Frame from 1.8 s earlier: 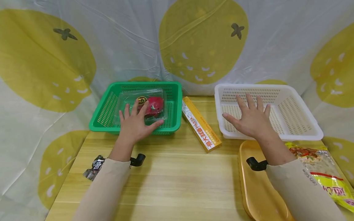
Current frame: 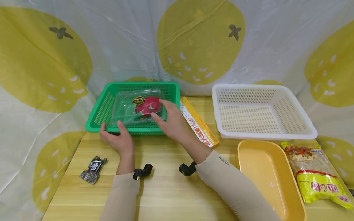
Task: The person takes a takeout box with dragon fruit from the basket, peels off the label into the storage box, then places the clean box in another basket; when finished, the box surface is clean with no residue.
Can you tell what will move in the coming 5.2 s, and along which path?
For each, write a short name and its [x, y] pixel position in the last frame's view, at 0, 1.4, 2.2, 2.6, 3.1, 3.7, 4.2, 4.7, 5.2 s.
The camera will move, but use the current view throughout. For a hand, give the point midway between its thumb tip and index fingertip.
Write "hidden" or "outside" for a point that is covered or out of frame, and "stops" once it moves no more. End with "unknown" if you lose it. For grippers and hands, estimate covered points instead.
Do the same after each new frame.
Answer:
clear plastic takeout box with dragon fruit: [138, 106] [138, 107] [137, 107] [135, 106] [137, 97] [151, 100] [165, 105] [176, 116] [184, 137]
round black and gold sticker label: [139, 101] [139, 100] [137, 102] [134, 102] [137, 91] [155, 94] [170, 99] [183, 110] [189, 132]
right hand: [152, 107] [148, 102] [146, 107] [145, 107] [149, 101] [168, 108] [186, 114] [201, 126] [212, 144]

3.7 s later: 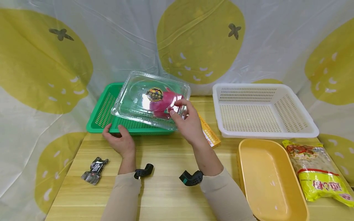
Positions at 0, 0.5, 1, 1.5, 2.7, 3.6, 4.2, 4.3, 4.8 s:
clear plastic takeout box with dragon fruit: [151, 100] [165, 106] [176, 116] [185, 137] [189, 169] [192, 171] stops
round black and gold sticker label: [155, 95] [170, 100] [183, 110] [190, 132] [192, 164] stops
left hand: [110, 124] [111, 123] [111, 123] [111, 124] [111, 124] [107, 126] [148, 138] [157, 144] [170, 154]
right hand: [168, 108] [187, 114] [202, 126] [213, 143] [214, 167] [219, 167] [203, 154] [198, 155] [189, 160]

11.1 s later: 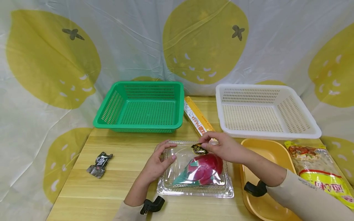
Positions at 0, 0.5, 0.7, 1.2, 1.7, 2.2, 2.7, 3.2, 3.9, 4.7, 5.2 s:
clear plastic takeout box with dragon fruit: [195, 168] [195, 168] [196, 168] [196, 168] [196, 168] [195, 168] [195, 168] [196, 168] [196, 169] [198, 152] [220, 121]
round black and gold sticker label: [199, 149] [228, 143] [240, 144] [254, 153] stops
right hand: [198, 148] [228, 141] [241, 144] [254, 153] [257, 153] [256, 154] [264, 142] [272, 130] [271, 136] stops

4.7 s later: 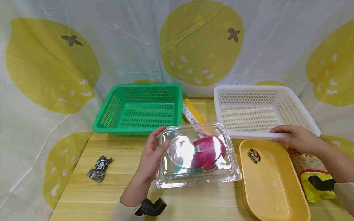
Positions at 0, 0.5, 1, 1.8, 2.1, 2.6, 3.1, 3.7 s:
clear plastic takeout box with dragon fruit: [197, 153] [219, 123] [241, 109] [250, 111] [257, 114] stops
left hand: [164, 134] [186, 104] [214, 89] [237, 90] [236, 91] [235, 93] [227, 115] [189, 121]

